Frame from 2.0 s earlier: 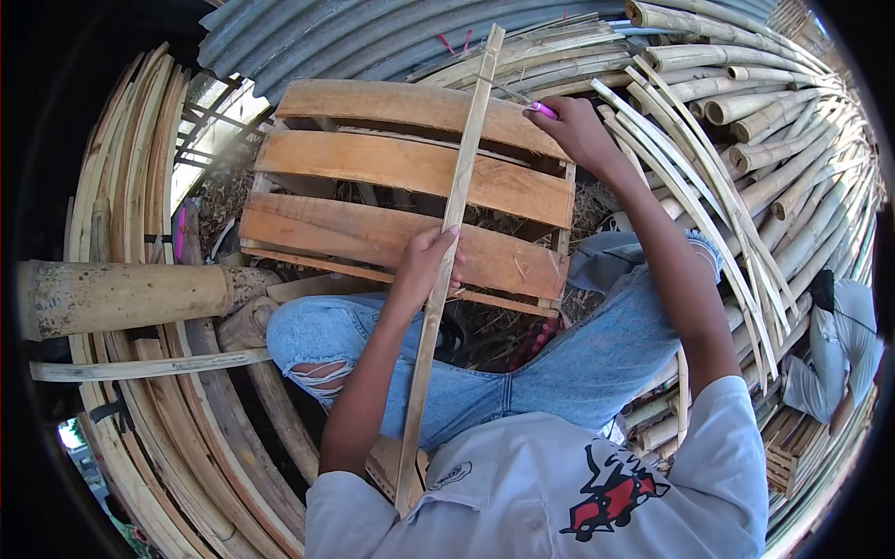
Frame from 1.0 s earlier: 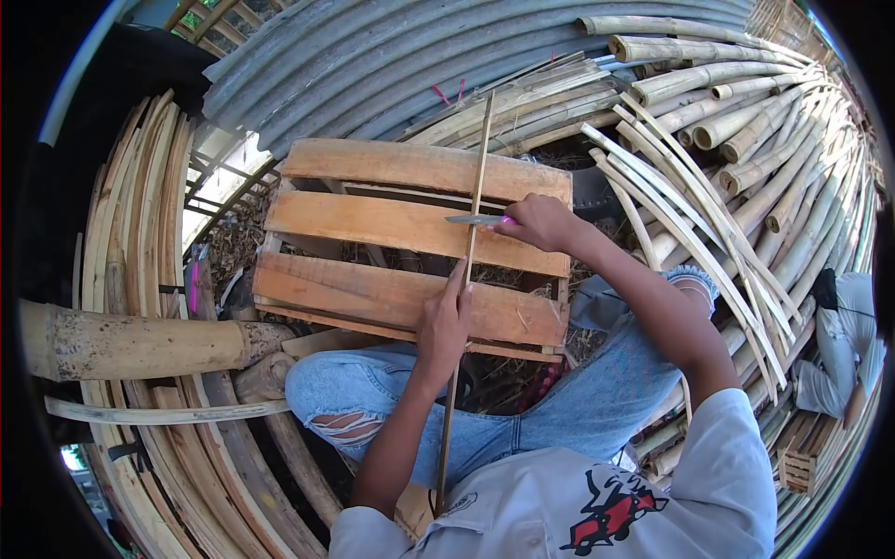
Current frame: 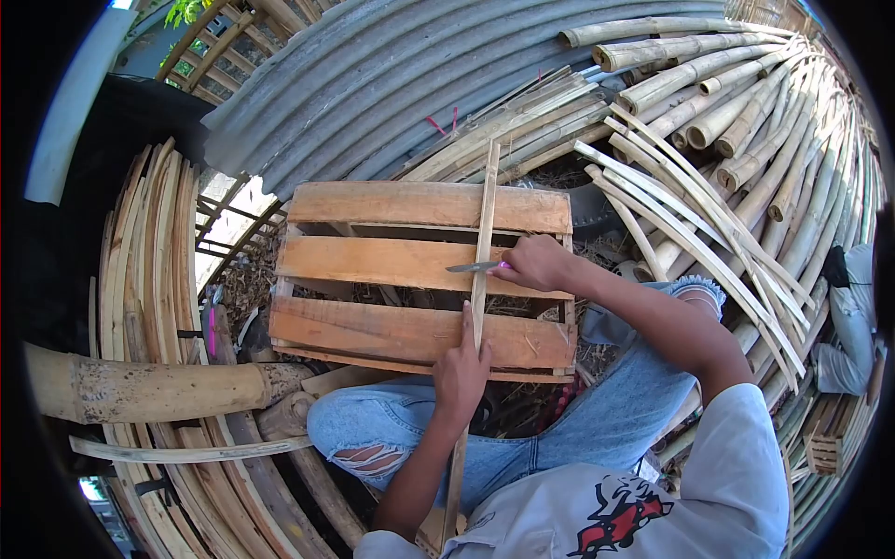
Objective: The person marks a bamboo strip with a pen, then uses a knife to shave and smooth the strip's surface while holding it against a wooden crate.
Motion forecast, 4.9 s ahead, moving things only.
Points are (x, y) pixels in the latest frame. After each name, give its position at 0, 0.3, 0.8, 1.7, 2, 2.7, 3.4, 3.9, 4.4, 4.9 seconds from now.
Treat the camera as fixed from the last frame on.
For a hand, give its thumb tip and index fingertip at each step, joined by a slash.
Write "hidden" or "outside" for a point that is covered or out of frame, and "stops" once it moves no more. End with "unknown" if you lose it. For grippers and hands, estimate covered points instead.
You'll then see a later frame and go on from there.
knife with pink handle: (496, 266) (499, 269) (499, 260) (517, 248) (533, 222) (514, 279) (526, 254) (518, 256) (531, 237) (491, 221)
right hand: (493, 272)/(523, 270) (496, 275)/(524, 276) (494, 266)/(525, 269) (522, 256)/(541, 258) (535, 232)/(552, 239) (515, 285)/(531, 284) (531, 267)/(546, 270) (525, 262)/(540, 267) (522, 221)/(542, 244) (488, 199)/(501, 224)

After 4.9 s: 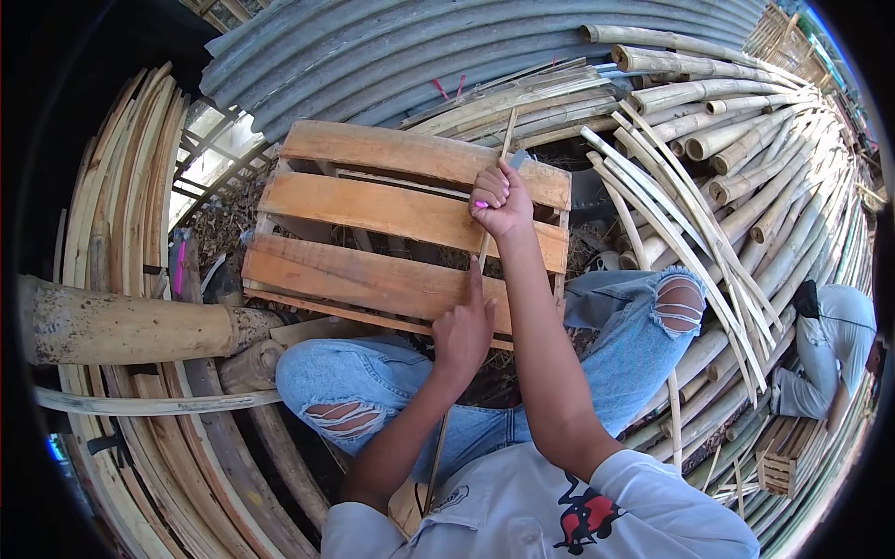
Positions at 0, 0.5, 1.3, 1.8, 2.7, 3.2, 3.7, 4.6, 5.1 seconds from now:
long bamboo strip: (475, 293) (474, 295) (475, 287) (486, 263) (476, 268) (459, 263) (444, 241) (454, 248) (454, 253)
knife with pink handle: (502, 180) (526, 174) (571, 190) (571, 58) (538, 91) (510, 106) (487, 100) (472, 195) (484, 190)
left hand: (487, 306)/(471, 262) (496, 308)/(469, 263) (482, 297)/(463, 275) (494, 311)/(470, 288) (497, 241)/(497, 243) (475, 227)/(479, 242) (457, 215)/(458, 233) (470, 217)/(474, 228) (472, 224)/(469, 240)
right hand: (502, 159)/(512, 185) (538, 156)/(531, 181) (574, 195)/(588, 204) (539, 58)/(544, 68) (519, 99)/(515, 115) (508, 112)/(537, 128) (488, 100)/(515, 124) (472, 204)/(500, 204) (484, 194)/(510, 201)

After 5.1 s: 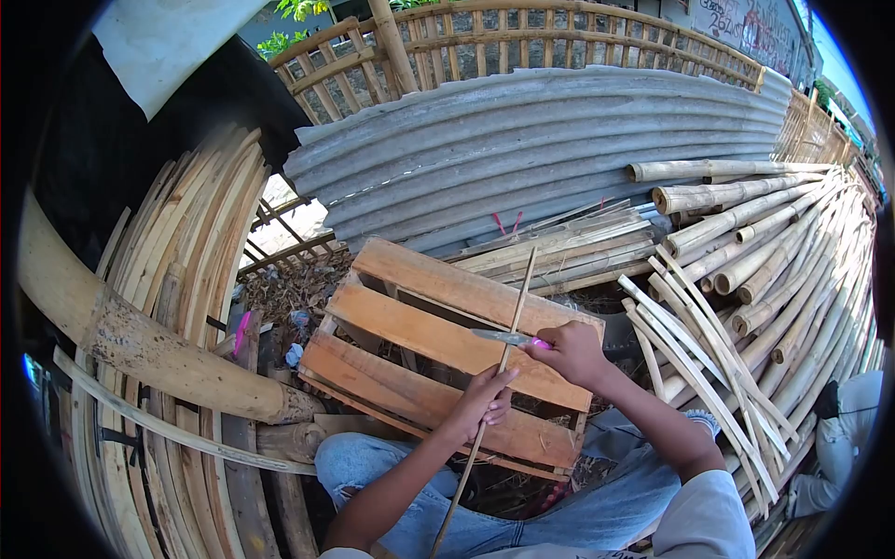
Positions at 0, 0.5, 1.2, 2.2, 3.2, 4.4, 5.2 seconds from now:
knife with pink handle: (527, 342) (566, 295) (549, 319) (554, 308) (532, 339) (542, 324) (542, 329)
left hand: (514, 370)/(509, 382) (516, 375)/(512, 390) (517, 376)/(515, 395) (509, 373)/(509, 403) (501, 376)/(495, 391) (508, 374)/(508, 398) (506, 380)/(503, 404)
right hand: (527, 347)/(547, 352) (559, 297)/(575, 310) (546, 323)/(564, 331) (545, 316)/(565, 327) (531, 337)/(547, 347) (541, 330)/(557, 341) (540, 335)/(556, 342)

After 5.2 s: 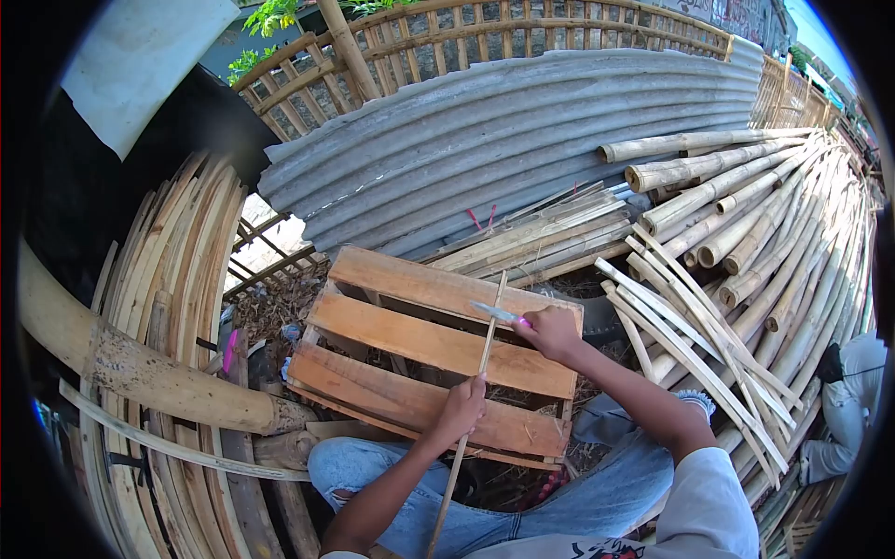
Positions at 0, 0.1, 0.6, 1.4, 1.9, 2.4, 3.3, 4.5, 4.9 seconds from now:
long bamboo strip: (475, 401) (476, 400) (482, 401) (465, 386) (467, 394) (476, 402) (473, 396) (484, 400) (485, 400)
knife with pink handle: (515, 320) (518, 312) (529, 298) (518, 307) (494, 351) (535, 281) (506, 336) (522, 313) (520, 317)
left hand: (481, 373)/(481, 398) (483, 368)/(485, 392) (486, 369)/(487, 397) (469, 349)/(474, 379) (478, 359)/(478, 379) (484, 374)/(479, 389) (478, 357)/(484, 386) (483, 366)/(492, 395) (484, 370)/(492, 400)
right hand: (512, 326)/(531, 332) (513, 315)/(534, 326) (521, 301)/(540, 312) (517, 307)/(534, 322) (491, 357)/(515, 359) (530, 283)/(548, 297) (503, 342)/(527, 344) (517, 321)/(540, 329) (511, 337)/(536, 340)

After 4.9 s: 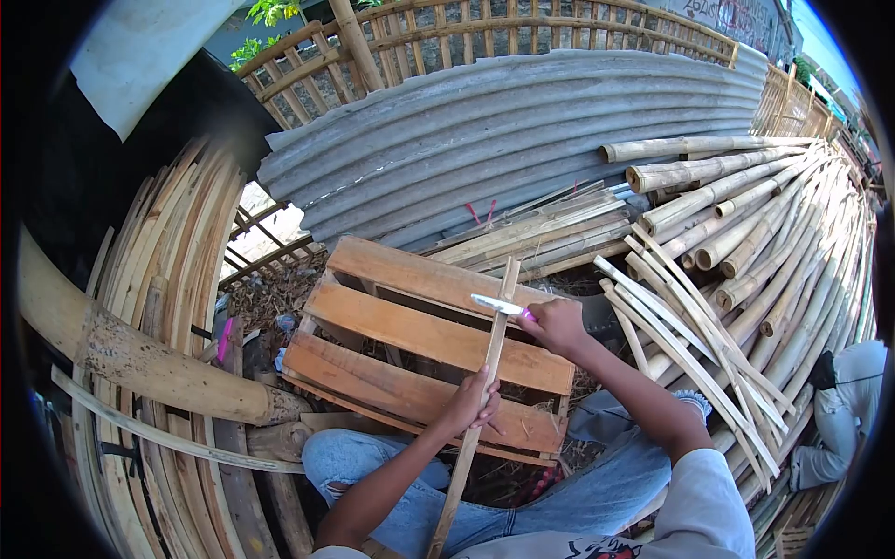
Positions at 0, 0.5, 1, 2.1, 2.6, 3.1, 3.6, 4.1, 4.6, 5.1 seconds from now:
knife with pink handle: (520, 312) (501, 346) (524, 306) (516, 308) (548, 278) (531, 287) (572, 246) (531, 282) (548, 254) (528, 273)
left hand: (483, 363)/(490, 394) (487, 360)/(485, 382) (488, 366)/(486, 385) (487, 366)/(482, 383) (492, 370)/(492, 389) (483, 355)/(487, 382) (481, 355)/(486, 386) (478, 346)/(489, 381) (477, 350)/(489, 386) (488, 360)/(495, 392)
right hand: (511, 331)/(535, 335) (497, 349)/(516, 353) (520, 309)/(536, 324) (511, 315)/(532, 320) (543, 278)/(563, 291) (524, 293)/(542, 298) (569, 241)/(576, 264) (524, 293)/(549, 290) (550, 256)/(565, 270) (525, 277)/(549, 280)

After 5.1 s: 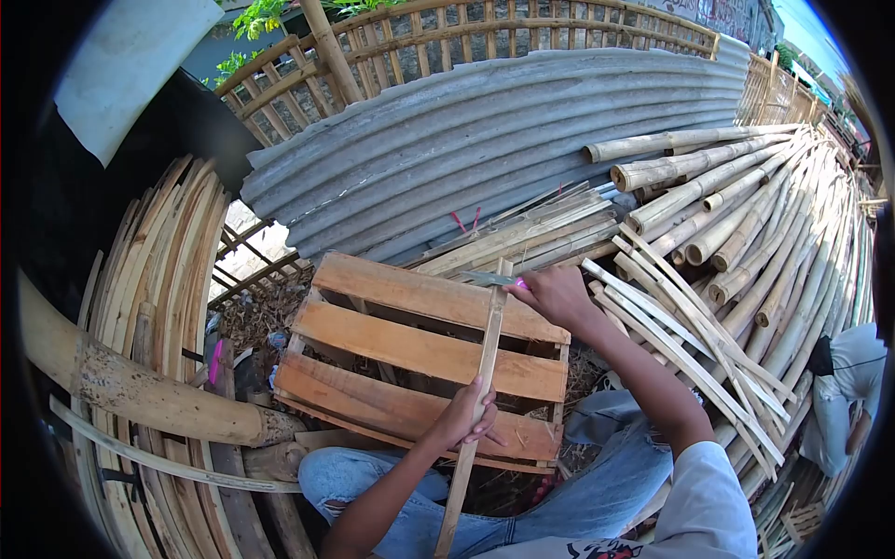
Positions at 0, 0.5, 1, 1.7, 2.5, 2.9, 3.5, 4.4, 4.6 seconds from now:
long bamboo strip: (480, 400) (476, 394) (478, 400) (478, 395) (484, 396) (470, 399) (474, 392) (460, 390) (459, 391)
knife with pink handle: (513, 282) (532, 266) (527, 266) (549, 256) (547, 258) (498, 330) (527, 292) (507, 304) (491, 339)
left hand: (476, 373)/(486, 405) (470, 365)/(481, 397) (476, 363)/(486, 395) (474, 367)/(484, 399) (479, 368)/(490, 401) (477, 372)/(479, 396) (481, 369)/(479, 393) (468, 360)/(470, 383) (467, 360)/(467, 385)
right hand: (510, 287)/(535, 288) (532, 266)/(548, 287) (524, 273)/(549, 278) (545, 259)/(567, 269) (543, 259)/(565, 270) (495, 339)/(517, 335) (522, 295)/(539, 305) (507, 309)/(529, 323) (491, 342)/(515, 347)

